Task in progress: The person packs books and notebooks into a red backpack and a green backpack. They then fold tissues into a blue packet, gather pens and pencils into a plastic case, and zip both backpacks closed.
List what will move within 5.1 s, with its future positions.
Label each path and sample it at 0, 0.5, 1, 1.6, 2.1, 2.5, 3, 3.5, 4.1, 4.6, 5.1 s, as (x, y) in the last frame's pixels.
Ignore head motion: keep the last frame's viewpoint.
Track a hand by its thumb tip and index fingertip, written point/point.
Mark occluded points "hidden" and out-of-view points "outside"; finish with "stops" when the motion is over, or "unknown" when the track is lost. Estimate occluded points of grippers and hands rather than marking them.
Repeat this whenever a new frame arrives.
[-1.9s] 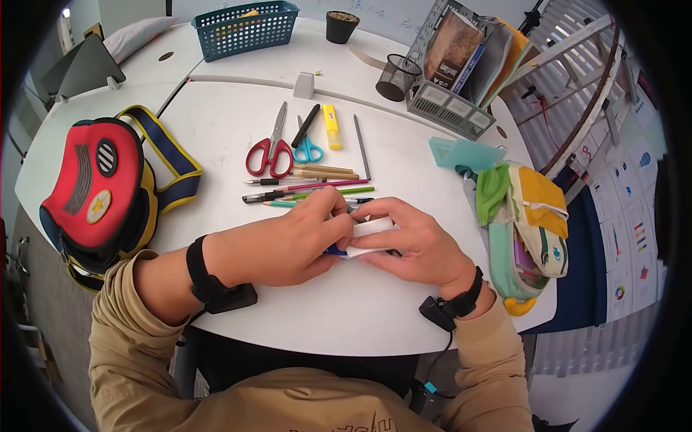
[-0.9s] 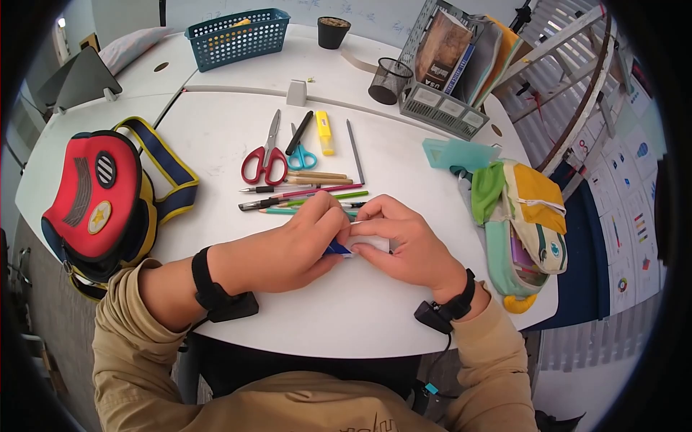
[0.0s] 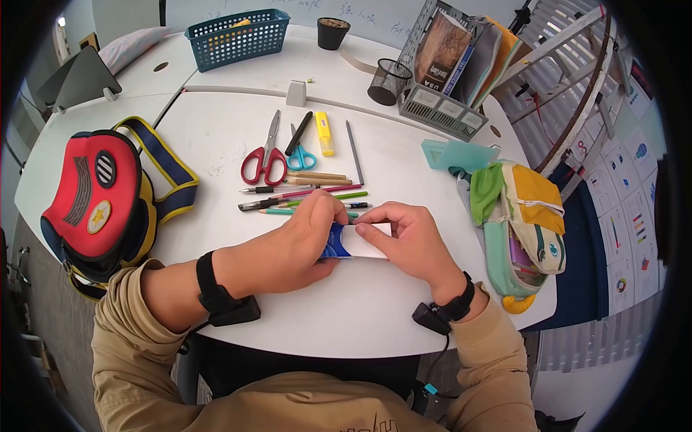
blue tissue packet: (335, 243) (337, 244) (335, 239) (329, 216) (332, 219) (335, 223) (337, 219) (338, 221) (348, 215) (346, 211) (347, 218)
folded white tissues: (364, 241) (366, 239) (370, 236) (364, 209) (360, 212) (356, 218) (357, 214) (358, 216) (364, 209) (366, 208) hidden
left hand: (329, 261)/(342, 217) (332, 263)/(347, 220) (338, 259)/(345, 210) (338, 238)/(334, 189) (340, 239)/(339, 193) (341, 241)/(342, 194) (341, 239)/(344, 191) (342, 240)/(355, 200) (344, 240)/(356, 214) (339, 237)/(360, 219) (341, 239)/(358, 210)
right hand: (360, 228)/(359, 225) (358, 226)/(360, 223) (361, 224)/(364, 218) (376, 209)/(380, 201) (370, 214)/(372, 209) (365, 223)/(366, 218) (369, 215)/(372, 203) (370, 215)/(366, 195) (382, 213)/(389, 191) (383, 211)/(390, 192) (380, 212)/(387, 197)

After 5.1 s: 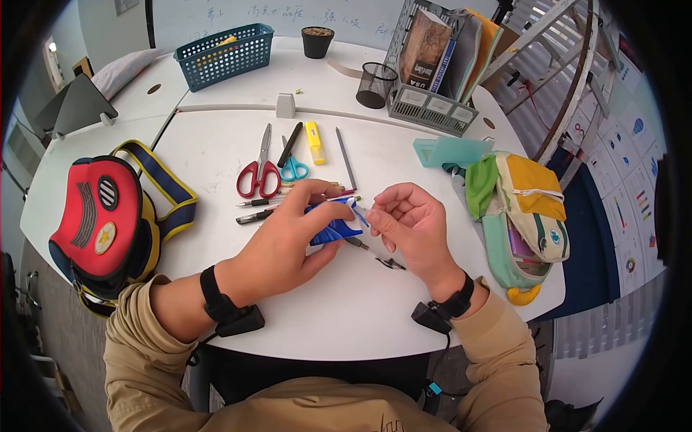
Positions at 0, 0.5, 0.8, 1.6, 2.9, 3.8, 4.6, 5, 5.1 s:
blue tissue packet: (337, 224) (334, 233) (335, 231) (348, 225) (413, 169) (413, 180) (391, 181) (380, 181) (380, 181)
red-handled scissors: (261, 166) (261, 166) (261, 166) (261, 166) (261, 166) (263, 165) (256, 165) (243, 154) (236, 142)
left hand: (334, 245)/(346, 215) (341, 252)/(341, 208) (340, 250)/(342, 207) (347, 252)/(345, 200) (300, 186)/(291, 162) (263, 180)/(243, 167) (260, 183)/(239, 165) (251, 167)/(231, 145) (247, 157)/(225, 136)
right hand: (369, 216)/(376, 200) (356, 236)/(359, 226) (361, 231)/(371, 215) (355, 233)/(370, 195) (420, 168)/(417, 160) (415, 173)/(419, 164) (390, 180)/(393, 170) (293, 176)/(307, 163) (279, 178)/(300, 162)

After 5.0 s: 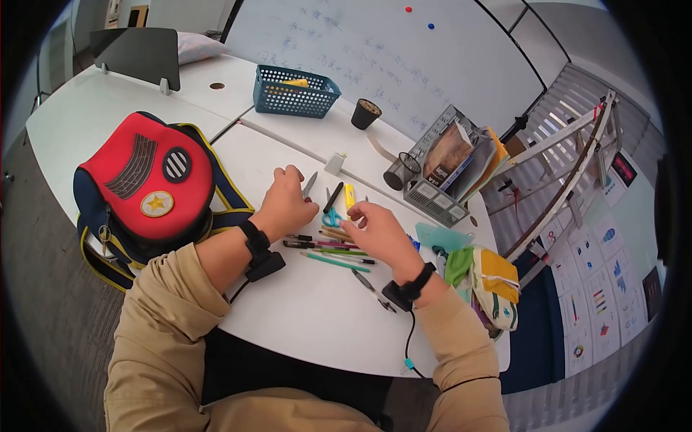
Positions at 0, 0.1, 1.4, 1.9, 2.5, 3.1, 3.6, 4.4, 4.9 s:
red-handled scissors: (306, 192) (305, 181) (322, 177) (330, 180) (350, 197) (352, 208) (351, 186) (383, 186) (451, 149)
small turquoise scissors: (331, 214) (331, 214) (363, 199) (353, 195) (375, 196) (360, 202) (349, 172) (367, 175) (439, 137)
left hand: (308, 204)/(297, 180) (310, 196)/(296, 172) (325, 173)/(326, 179) (338, 185)/(342, 193) (339, 179)/(342, 167) (343, 193)/(343, 184) (327, 174)/(327, 173) (343, 188)/(342, 183) (330, 195)/(324, 192)
right hand: (343, 224)/(353, 218) (330, 221)/(345, 215) (356, 196)/(355, 187) (343, 193)/(349, 183) (373, 200)/(365, 180) (367, 214)/(354, 190) (347, 213)/(354, 185) (370, 182)/(366, 181) (435, 143)/(438, 150)

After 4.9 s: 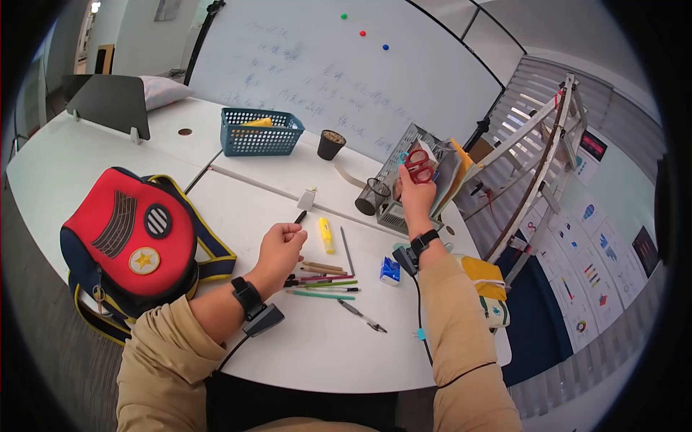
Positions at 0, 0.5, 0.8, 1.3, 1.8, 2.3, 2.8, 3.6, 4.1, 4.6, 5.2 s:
red-handled scissors: (416, 171) (388, 177) (383, 180) (372, 175) stops
small turquoise scissors: (403, 160) (377, 178) (371, 182) (375, 185) stops
clear pen with gray grip: (362, 315) (362, 315) (362, 315) (362, 315) (362, 315) (364, 311) (376, 277) (378, 266) (394, 257) (388, 239) (380, 239)
bunch of black and tan pens: (316, 271) (316, 271) (316, 271) (316, 271) (316, 271) (318, 269) (318, 284) (319, 282) (319, 282) (316, 289) (316, 273)
left hand: (306, 232)/(300, 230) (304, 232)/(297, 230) (304, 234)/(298, 230) (301, 229)/(294, 226) (303, 232)/(297, 227) (327, 290)/(327, 252) (318, 290)/(325, 273) (319, 291)/(325, 276) (320, 291)/(325, 276) (312, 289)/(319, 276) (312, 279)/(317, 271)
right hand: (400, 167)/(404, 172) (377, 182)/(386, 183) (373, 185)/(381, 186) (387, 179)/(394, 175) (375, 278)/(375, 272) (370, 324)/(374, 314) (382, 274)/(373, 279) (384, 264)/(372, 266) (384, 265)/(376, 270) (382, 267)/(376, 272) (384, 250)/(382, 250)

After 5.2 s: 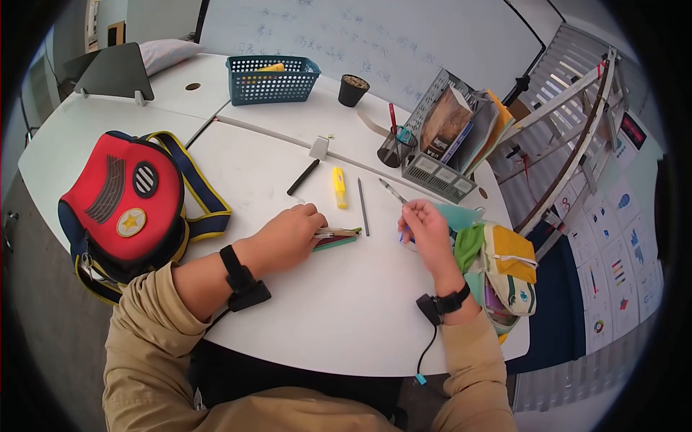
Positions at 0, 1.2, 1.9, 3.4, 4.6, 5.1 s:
clear pen with gray grip: (397, 195) (376, 243) stops
bunch of colored pencils: (335, 239) (333, 244) (337, 235) (300, 243) (318, 245) (320, 245)
bunch of black and tan pens: (324, 231) (328, 226) (330, 225) hidden (306, 227) (306, 227)
translucent teal pencil case: (458, 217) (458, 217) (462, 217) (335, 205) (303, 175) (303, 175)
left hand: (315, 239)/(322, 230) (323, 235)/(316, 223) (321, 246)/(321, 224) (288, 164)/(322, 170) (252, 151)/(275, 154) (252, 151)/(275, 154)
right hand: (404, 209)/(402, 209) (367, 217)/(374, 210) (441, 213)/(440, 195) (390, 231)/(388, 218) (347, 253)/(344, 240) (345, 251)/(342, 238)

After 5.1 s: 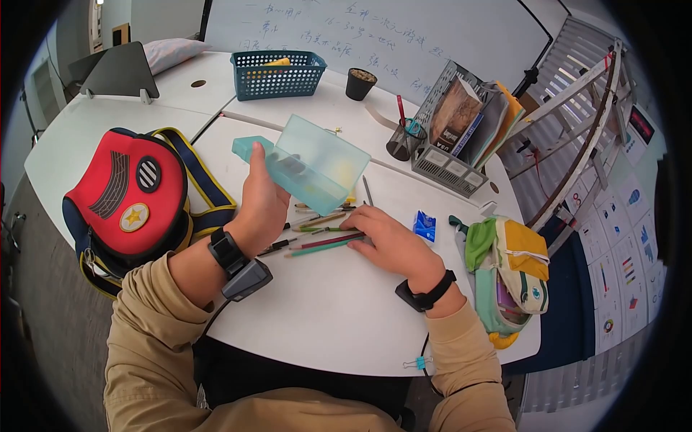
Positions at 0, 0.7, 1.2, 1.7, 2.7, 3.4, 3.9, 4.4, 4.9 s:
bunch of colored pencils: (327, 240) (326, 258) (355, 253) (349, 195) (341, 208) (335, 203) (330, 209) (334, 217) (315, 196)
translucent teal pencil case: (308, 166) (308, 167) (308, 170) (336, 189) (343, 192) (341, 189) (340, 190) (345, 195) (331, 179)
left hand: (256, 143)/(281, 147) (257, 143)/(281, 147) (259, 141)/(286, 145) (297, 154)/(330, 162) (303, 167)/(340, 174) (300, 165)/(337, 169) (301, 167)/(335, 171) (311, 170)/(343, 175) (320, 174)/(319, 161)
right hand: (353, 246)/(349, 232) (355, 253)/(353, 245) (390, 257)/(383, 254) (370, 223)/(359, 219) (356, 219)/(353, 210) (359, 216)/(357, 208) (354, 236)/(354, 223) (347, 229)/(351, 218) (373, 195)/(366, 198)

